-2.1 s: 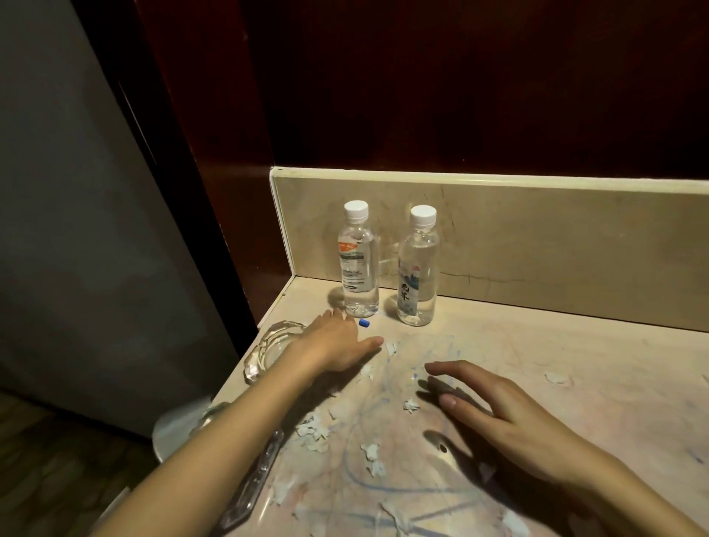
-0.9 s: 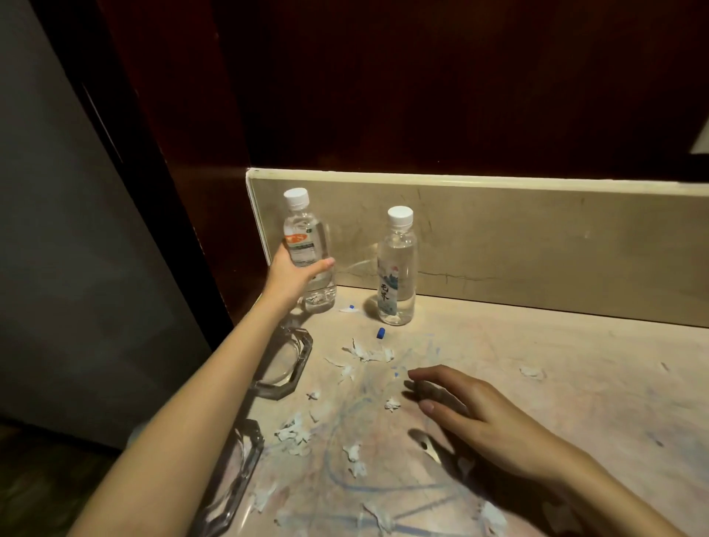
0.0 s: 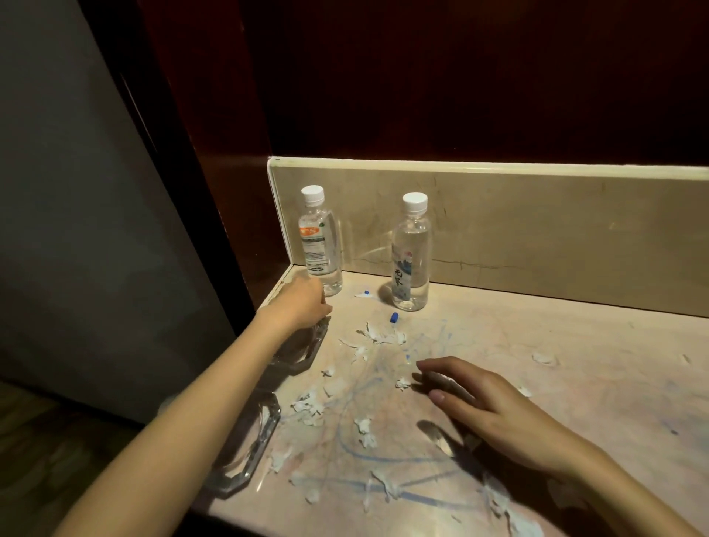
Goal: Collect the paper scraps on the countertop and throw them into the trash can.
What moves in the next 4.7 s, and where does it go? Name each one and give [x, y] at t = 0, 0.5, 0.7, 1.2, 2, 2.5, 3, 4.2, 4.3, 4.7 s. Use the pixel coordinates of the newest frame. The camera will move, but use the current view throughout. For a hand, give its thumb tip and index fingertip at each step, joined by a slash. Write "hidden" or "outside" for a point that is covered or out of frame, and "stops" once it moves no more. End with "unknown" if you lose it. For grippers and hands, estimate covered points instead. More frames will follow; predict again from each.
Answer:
white paper scraps: [364, 425] [364, 425] [364, 425] [402, 419] [467, 432] [485, 415] [504, 459] [459, 460] stops
small blue piece: [393, 318] [393, 318] [393, 318] [409, 343] [444, 367] [468, 383] hidden [421, 381] stops
left hand: [330, 304]/[317, 313] [375, 304]/[379, 293] [372, 289]/[370, 272] [414, 354]/[413, 321] [442, 373]/[429, 330] [469, 349]/[459, 318] [505, 395]/[511, 366] [415, 412]/[390, 357] [375, 418]/[346, 364] [396, 420]/[366, 367]
right hand: [430, 393]/[415, 368] [460, 399]/[439, 371] [464, 399]/[444, 371] [467, 391]/[451, 365] [508, 394]/[505, 348] [683, 486]/[664, 432] [514, 434]/[531, 389] [434, 391]/[423, 355] [441, 386]/[427, 352] [437, 385]/[424, 353]

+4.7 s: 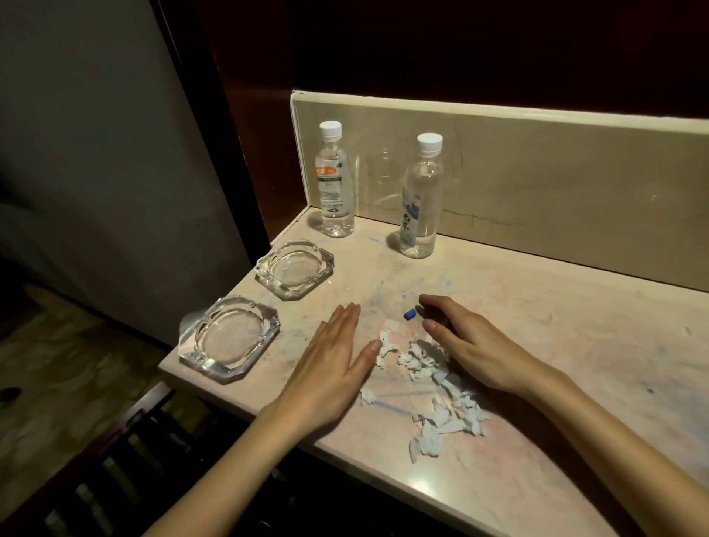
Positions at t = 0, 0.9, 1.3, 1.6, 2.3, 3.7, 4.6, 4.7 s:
white paper scraps: [431, 379] [458, 400] [445, 395] [402, 405] [414, 400] [419, 387] [414, 372] [412, 375]
left hand: [379, 341]/[361, 298] [475, 344]/[473, 312] [448, 324]/[463, 311] [397, 334]/[409, 318] [435, 418]/[443, 351] [421, 388]/[439, 354] [434, 377]/[435, 343] [432, 383]/[436, 350]
right hand: [423, 319]/[418, 293] [500, 339]/[486, 314] [491, 352]/[482, 326] [419, 346]/[411, 324] [425, 347]/[422, 318] [429, 411]/[442, 344] [432, 372]/[438, 356] [441, 363]/[443, 357]

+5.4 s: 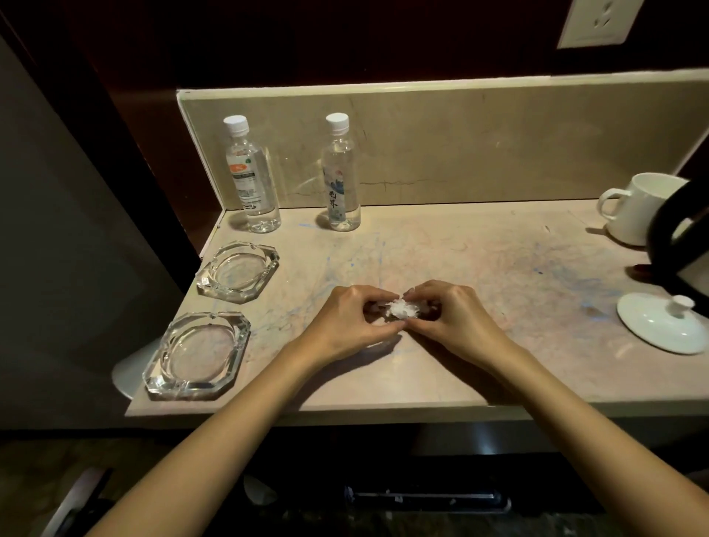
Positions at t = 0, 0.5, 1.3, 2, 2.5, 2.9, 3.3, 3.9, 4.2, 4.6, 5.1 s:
white paper scraps: [400, 309] [395, 305] [313, 375] outside outside outside outside stops
left hand: [402, 321]/[400, 296] [387, 309]/[388, 298] [300, 380]/[305, 366] outside outside outside outside outside [188, 536]/[214, 496] [342, 367]/[345, 339] [367, 329]/[379, 311]
right hand: [400, 319]/[401, 295] [388, 309]/[391, 300] [310, 378]/[309, 379] outside outside outside outside outside outside/[230, 503] [375, 382]/[376, 366] [370, 332]/[376, 308]

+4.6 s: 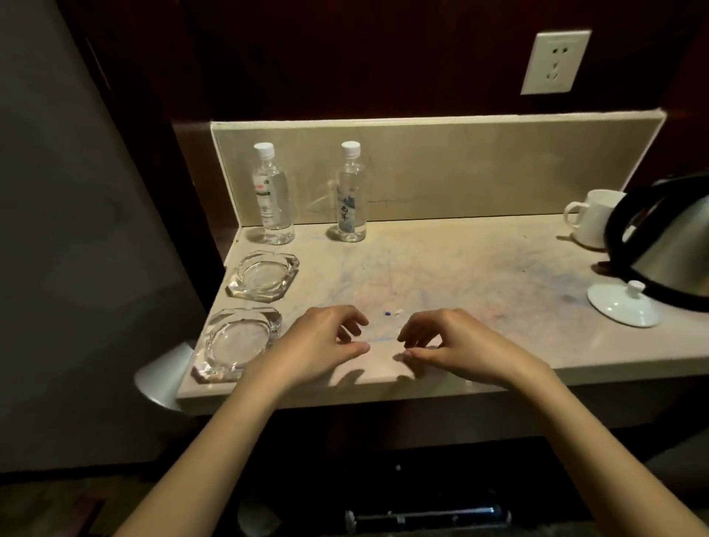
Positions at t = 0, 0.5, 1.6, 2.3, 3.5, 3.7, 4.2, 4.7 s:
left hand: [370, 344]/[369, 322] [385, 317]/[393, 303] [351, 327]/[354, 325] outside outside outside outside/[193, 531] [240, 459]/[262, 423]
right hand: [400, 354]/[399, 343] [389, 319]/[390, 301] [381, 318]/[381, 322] outside outside outside outside/[197, 533] [281, 476]/[289, 448]

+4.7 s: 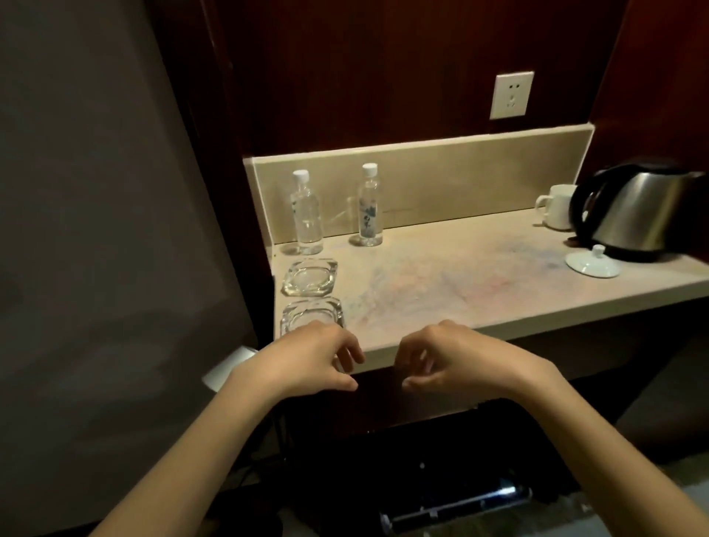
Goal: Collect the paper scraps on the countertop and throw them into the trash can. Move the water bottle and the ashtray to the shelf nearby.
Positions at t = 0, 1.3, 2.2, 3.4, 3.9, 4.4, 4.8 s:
water bottle with orange label: [307, 215] [307, 215] [307, 215] [399, 208] [446, 290] [380, 409] [185, 515]
water bottle with blue label: [370, 208] [370, 208] [370, 208] [441, 199] [490, 274] [430, 385] [244, 495]
left hand: [360, 385]/[365, 362] [458, 259]/[459, 253] [329, 226]/[310, 219] [415, 206]/[400, 201] [464, 290]/[447, 274] [396, 410]/[380, 384] [202, 521]/[221, 479]
right hand: [399, 383]/[395, 370] [498, 250]/[491, 248] [389, 219]/[389, 209] [433, 202]/[426, 204] [485, 284]/[465, 277] [425, 402]/[398, 384] [232, 519]/[241, 482]

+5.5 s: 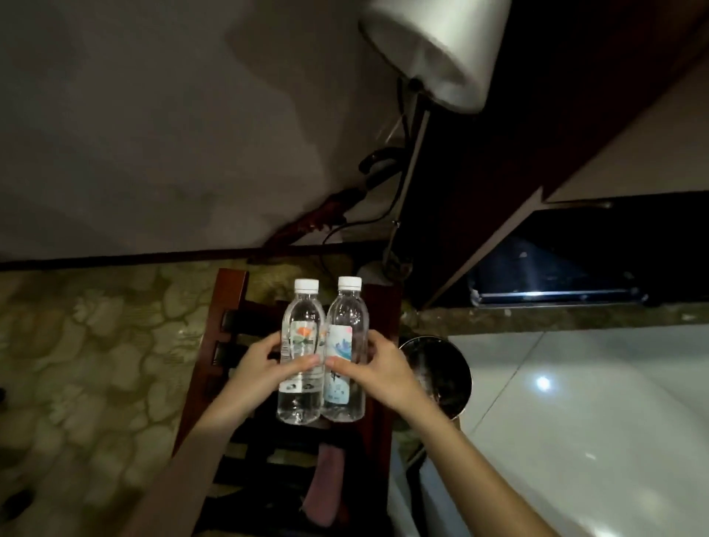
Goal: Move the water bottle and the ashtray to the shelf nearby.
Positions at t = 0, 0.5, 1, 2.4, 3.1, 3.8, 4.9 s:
water bottle with orange label: [302, 354] [312, 346] [297, 340] stops
water bottle with blue label: [346, 352] [339, 348] [319, 339] stops
square glass ashtray: outside outside outside outside outside hidden [347, 359]
left hand: [329, 359]/[314, 332] [326, 347]/[314, 343] [302, 349]/[295, 343] unknown
right hand: [322, 362]/[342, 340] [322, 352]/[356, 340] [341, 357]/[355, 339] unknown

